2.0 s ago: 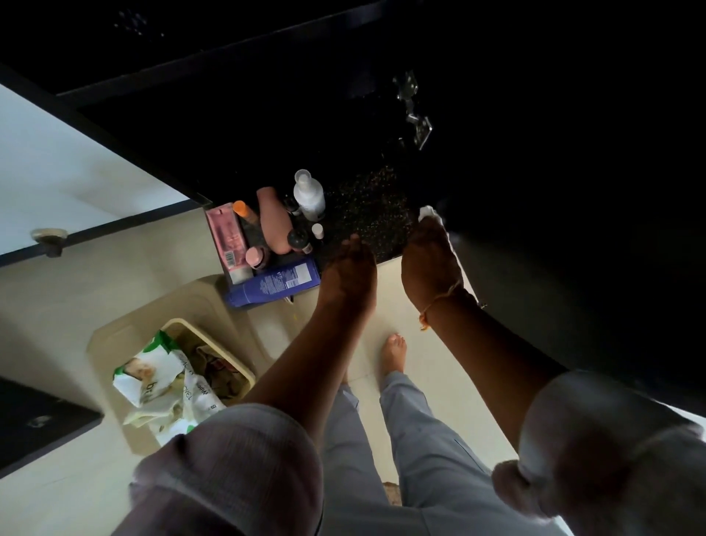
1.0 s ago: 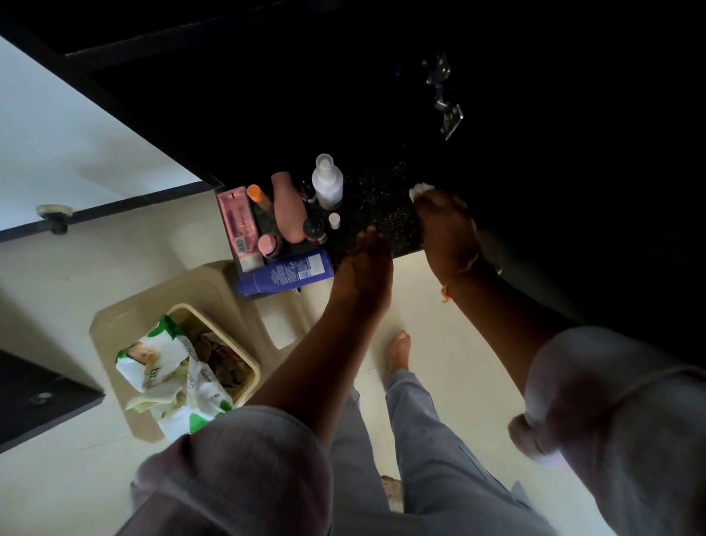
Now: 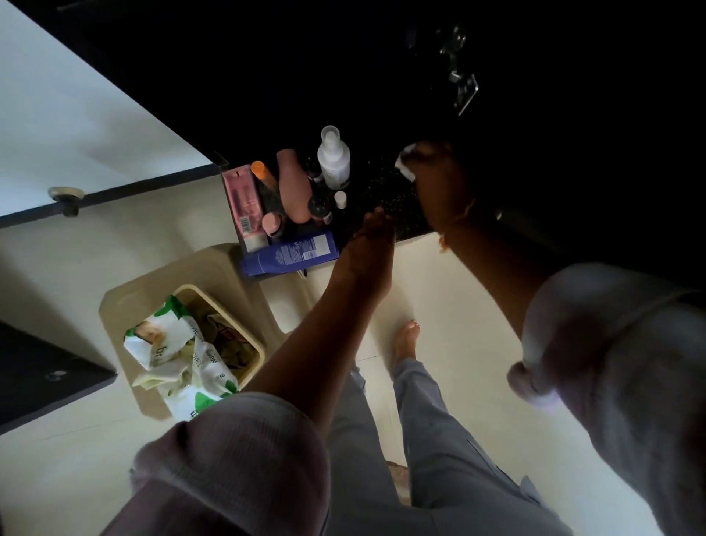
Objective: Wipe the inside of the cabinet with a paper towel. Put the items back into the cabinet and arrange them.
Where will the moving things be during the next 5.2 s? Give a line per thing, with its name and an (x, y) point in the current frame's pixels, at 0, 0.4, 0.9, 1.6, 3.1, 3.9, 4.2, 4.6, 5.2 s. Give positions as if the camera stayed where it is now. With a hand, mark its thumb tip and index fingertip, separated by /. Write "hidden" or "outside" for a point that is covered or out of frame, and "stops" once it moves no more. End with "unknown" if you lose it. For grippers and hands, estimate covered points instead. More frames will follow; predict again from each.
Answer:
white paper towel: (405, 164) (408, 237) (392, 91) (391, 231) (353, 204) (331, 318) (206, 358) (133, 388) (128, 389)
left hand: (376, 249)/(384, 204) (376, 243)/(382, 199) (373, 248)/(381, 205) (376, 269)/(376, 233) (359, 312)/(341, 274) (338, 328)/(321, 306) (244, 340)/(257, 349) (166, 381)/(170, 382) (171, 371)/(144, 381)
right hand: (417, 164)/(409, 162) (419, 239)/(405, 233) (421, 190)/(403, 171) (405, 241)/(391, 233) (358, 198)/(357, 195) (350, 310)/(341, 307) (252, 344)/(239, 336) (208, 380)/(204, 360) (208, 375)/(205, 354)

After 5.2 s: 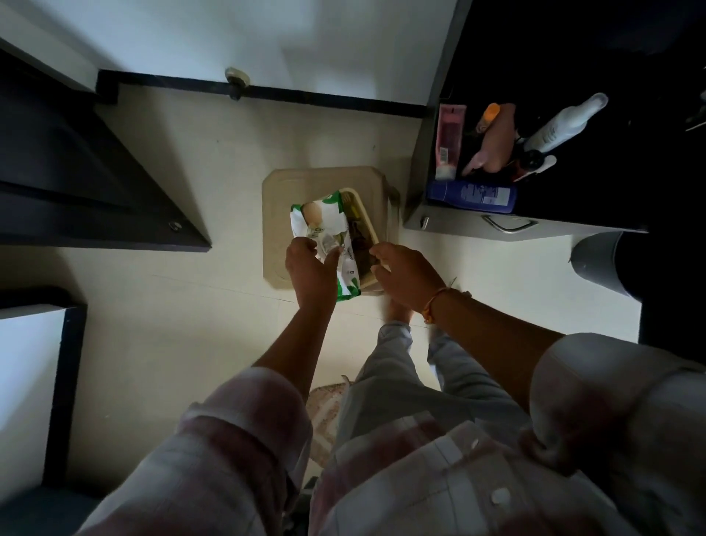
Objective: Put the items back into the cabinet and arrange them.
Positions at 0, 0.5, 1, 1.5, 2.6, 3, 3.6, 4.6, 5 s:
white spray bottle: (565, 125) (565, 125) (566, 130) (640, 124) (705, 103) (694, 107) stops
small white-capped bottle: (545, 165) (545, 165) (545, 165) (545, 165) (545, 165) (545, 165) (547, 166) (661, 153) (661, 150)
dark bottle with red label: (528, 165) (528, 165) (528, 165) hidden hidden hidden (533, 165) (607, 167) (613, 165)
left hand: (342, 248)/(319, 247) (505, 194)/(506, 195) (588, 117)/(605, 87) (675, 103)/(680, 89) outside (619, 102)/(622, 86) (537, 170)/(548, 139) (617, 166)/(619, 148) (623, 164)/(628, 139)
right hand: (376, 261)/(373, 246) (531, 217)/(530, 229) (580, 182)/(585, 175) (621, 180)/(638, 169) (638, 167)/(668, 151) (597, 175)/(613, 157) (549, 176)/(547, 154) (673, 152)/(662, 156) unknown

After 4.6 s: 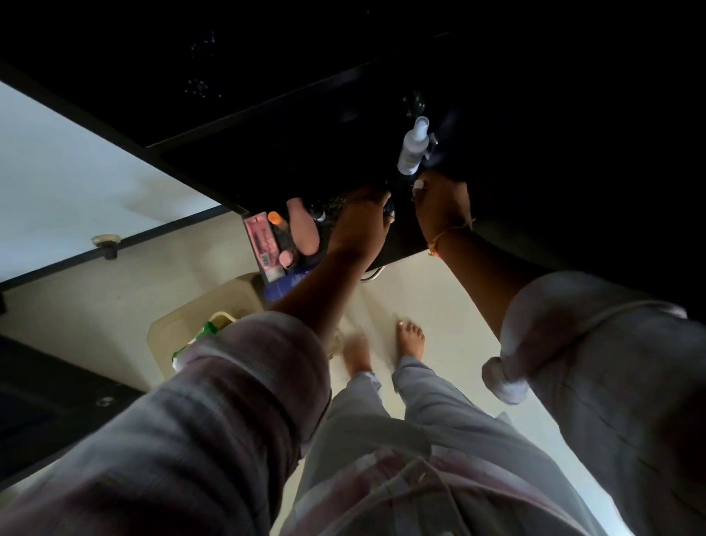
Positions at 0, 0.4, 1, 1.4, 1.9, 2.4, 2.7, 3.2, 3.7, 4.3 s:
dark bottle with red label: (388, 212) (393, 208) (419, 206) (422, 208) (423, 200) stops
blue lotion bottle: (282, 287) (282, 287) (282, 287) (282, 287) (282, 287) (275, 308) (274, 308) (355, 290) (412, 243) (401, 237)
left hand: (388, 214)/(384, 198) (394, 209)/(388, 187) (421, 210)/(418, 208) (423, 203)/(419, 201) (389, 242)/(392, 237) (275, 306)/(263, 298) (276, 297)/(276, 301) (340, 302)/(343, 303) (389, 258)/(389, 262) (384, 273)/(379, 267)

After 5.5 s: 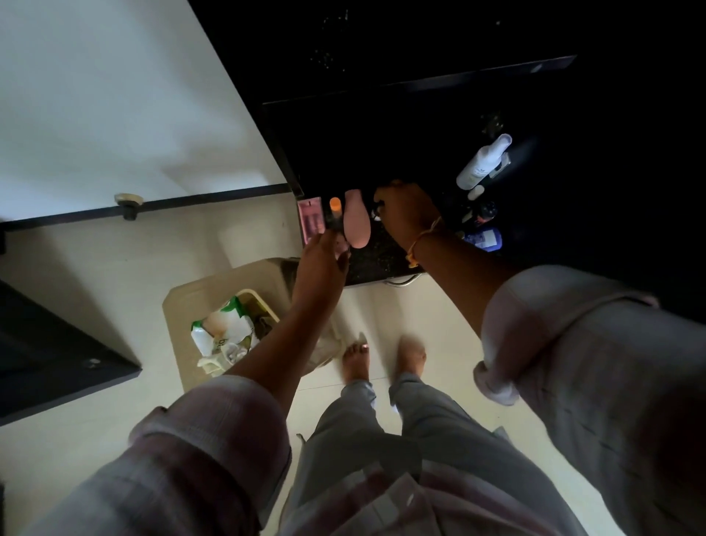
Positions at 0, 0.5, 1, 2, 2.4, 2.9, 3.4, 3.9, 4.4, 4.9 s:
small dark glass bottle: (377, 211) hidden hidden hidden (445, 190) stops
small pink-capped bottle: (341, 245) (412, 221) (431, 209) (449, 206) stops
curvy pink bottle: (356, 219) (356, 219) (356, 219) (356, 219) (356, 219) (356, 219) (359, 213) (367, 214) (417, 208) (427, 205)
left hand: (344, 251)/(343, 246) (413, 221)/(411, 211) (436, 202)/(432, 198) (449, 209)/(450, 211) (455, 208)/(444, 208) (374, 251)/(356, 228) (376, 237)/(361, 228) (379, 224)/(358, 218) (421, 227)/(411, 220) (425, 231)/(419, 226)

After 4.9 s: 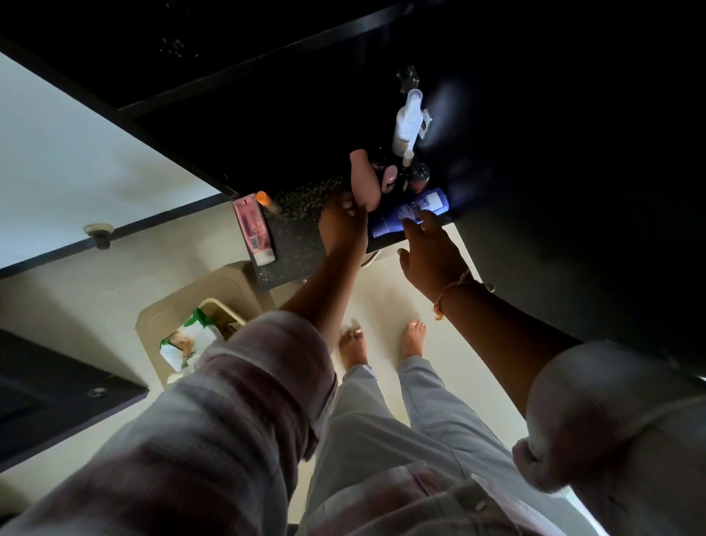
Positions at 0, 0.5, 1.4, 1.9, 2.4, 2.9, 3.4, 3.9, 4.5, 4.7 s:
slim orange-capped bottle: (267, 202) (267, 202) (272, 207) (354, 203) (356, 206) stops
pink squeeze tube: (254, 229) (251, 226) (261, 223) (296, 227) (311, 229) (363, 284) (406, 234) (380, 196) (374, 195) (372, 194)
left hand: (364, 208)/(358, 204) (266, 255)/(250, 251) (271, 250)/(253, 248) (302, 255)/(282, 248) (322, 262)/(310, 257) (368, 317)/(364, 310) (400, 279)/(397, 268) (397, 244)/(396, 235) (370, 209)/(367, 209) (366, 206)/(366, 207)
right hand: (403, 248)/(405, 224) (298, 221)/(296, 191) (267, 204)/(269, 197) (356, 193)/(350, 152) (362, 197)/(357, 153) (384, 261)/(387, 278) (414, 234)/(409, 229) (389, 219)/(383, 222) (383, 206)/(385, 226) (384, 205)/(390, 223)

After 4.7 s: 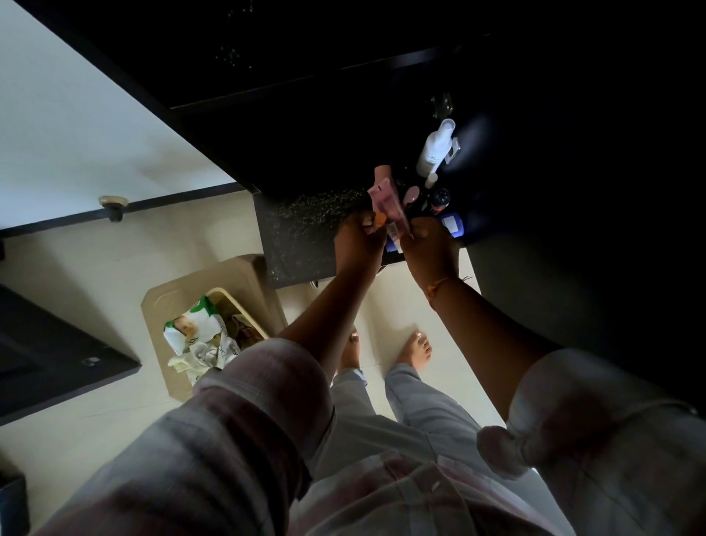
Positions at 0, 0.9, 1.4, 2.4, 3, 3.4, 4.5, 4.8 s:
white paper towel: (202, 355) (202, 355) (203, 354) (206, 340) (304, 257) hidden hidden (362, 209)
left hand: (384, 223)/(384, 223) (362, 262)/(354, 254) (212, 376)/(203, 367) (177, 346)/(183, 356) (294, 267)/(297, 267) (282, 247)/(281, 230) (284, 275)/(287, 248) (280, 276)/(287, 245)
right hand: (401, 224)/(404, 241) (376, 249)/(381, 242) (255, 349)/(255, 346) (244, 345)/(248, 332) (295, 275)/(290, 256) (324, 218)/(324, 218) unknown

